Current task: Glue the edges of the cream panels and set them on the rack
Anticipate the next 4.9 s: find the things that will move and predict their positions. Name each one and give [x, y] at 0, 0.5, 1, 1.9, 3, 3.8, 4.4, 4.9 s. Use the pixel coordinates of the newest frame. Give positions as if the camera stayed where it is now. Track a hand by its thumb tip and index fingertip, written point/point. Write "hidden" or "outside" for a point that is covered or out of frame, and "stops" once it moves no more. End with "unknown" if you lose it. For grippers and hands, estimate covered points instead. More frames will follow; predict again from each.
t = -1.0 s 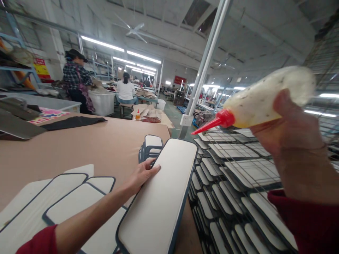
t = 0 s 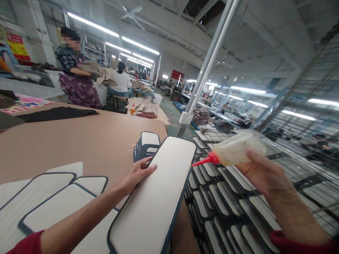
long cream panel with dark trim: [156, 195] [160, 197] [164, 202] [165, 206] [166, 203] [165, 200] [165, 195] [160, 186]
translucent glue squeeze bottle: [238, 148] [251, 168] [266, 185] [267, 193] [256, 201] [254, 206] [253, 212] [245, 223]
red nozzle cap: [211, 159] [217, 170] [224, 184] [221, 191] [214, 201] [211, 209] [209, 216] [201, 237]
left hand: [159, 166]/[155, 157] [163, 169]/[162, 162] [169, 173]/[166, 164] [168, 173]/[168, 164] [167, 168]/[166, 161] [164, 164]/[163, 157] [162, 160]/[162, 156] [158, 157]/[156, 153]
right hand: [246, 148]/[240, 142] [258, 167]/[255, 157] [274, 186]/[273, 175] [276, 197]/[270, 181] [265, 209]/[260, 194] [245, 226]/[255, 222] [245, 233]/[253, 225] [253, 222]/[241, 197]

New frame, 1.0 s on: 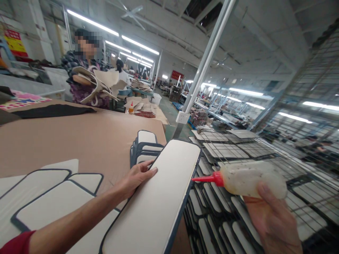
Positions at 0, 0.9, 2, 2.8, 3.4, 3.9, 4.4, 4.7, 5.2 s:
long cream panel with dark trim: [156, 197] [156, 200] [158, 197] [158, 195] [158, 190] [154, 182] [154, 187] [152, 186] [156, 183]
translucent glue squeeze bottle: [252, 180] [251, 187] [244, 196] [242, 200] [240, 207] [232, 217] [229, 208] [226, 203] [248, 171]
red nozzle cap: [213, 179] [210, 186] [204, 196] [202, 204] [199, 211] [190, 231] [188, 216] [186, 207] [211, 161]
left hand: [161, 168]/[160, 161] [160, 169]/[161, 160] [160, 164]/[160, 158] [158, 160]/[157, 155] [156, 157]/[157, 154] [152, 154]/[151, 150] [152, 155]/[150, 149] [153, 155]/[151, 149] [158, 158]/[154, 150]
right hand: [258, 180]/[259, 171] [259, 190]/[256, 176] [250, 203]/[248, 189] [233, 220]/[242, 215] [232, 226]/[240, 218] [240, 215]/[230, 192] unknown

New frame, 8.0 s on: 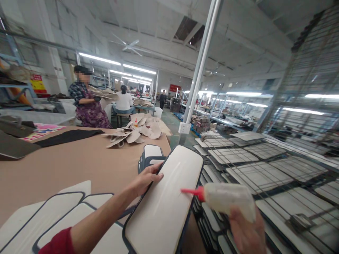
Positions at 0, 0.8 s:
long cream panel with dark trim: [167, 199] [182, 201]
translucent glue squeeze bottle: [229, 200] [320, 247]
red nozzle cap: [197, 193] [254, 208]
left hand: [167, 178]/[171, 164] [181, 178]/[185, 163]
right hand: [229, 203]/[233, 190] outside/[314, 233]

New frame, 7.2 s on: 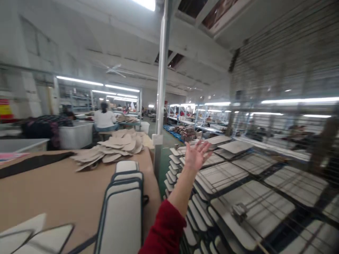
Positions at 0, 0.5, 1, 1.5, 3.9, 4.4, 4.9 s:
left hand: [186, 143]/[200, 142] [144, 183]/[147, 173] [122, 222]/[125, 207] outside/[97, 214] outside unknown

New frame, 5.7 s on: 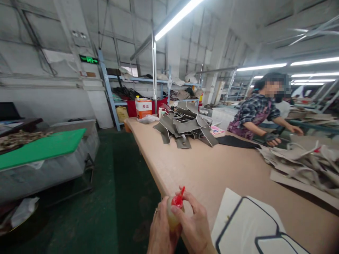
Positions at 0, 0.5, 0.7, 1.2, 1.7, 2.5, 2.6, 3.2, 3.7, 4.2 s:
translucent glue squeeze bottle: [174, 213] [164, 193] [173, 190] [242, 225] outside [254, 248] [247, 243] [240, 244] [237, 240] [195, 202]
red nozzle cap: [179, 200] [173, 186] [180, 190] [259, 239] [290, 249] [273, 245] [259, 231] [265, 244] [276, 252] outside
left hand: [173, 219]/[166, 199] [168, 202]/[176, 189] unknown
right hand: [174, 205]/[175, 196] [167, 183]/[169, 179] [174, 193]/[177, 187] [256, 243]/[254, 229] outside/[273, 237] outside/[283, 247] outside [267, 248]/[262, 243] outside/[270, 242] outside

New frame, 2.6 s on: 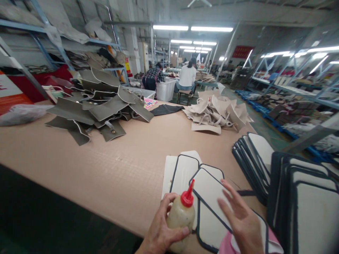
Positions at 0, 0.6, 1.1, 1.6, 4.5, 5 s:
translucent glue squeeze bottle: [180, 220] [177, 220] [174, 221] [130, 210] hidden hidden
red nozzle cap: [188, 197] [192, 207] [199, 212] [221, 189] [218, 192] [217, 192]
left hand: [189, 231]/[184, 200] [182, 233]/[177, 206] [180, 229]/[172, 201] [133, 204]/[127, 196] unknown
right hand: [222, 201]/[224, 185] [193, 211]/[191, 206] [205, 214]/[195, 203] [220, 193]/[220, 188] [222, 190]/[226, 188] [219, 192]/[220, 191]

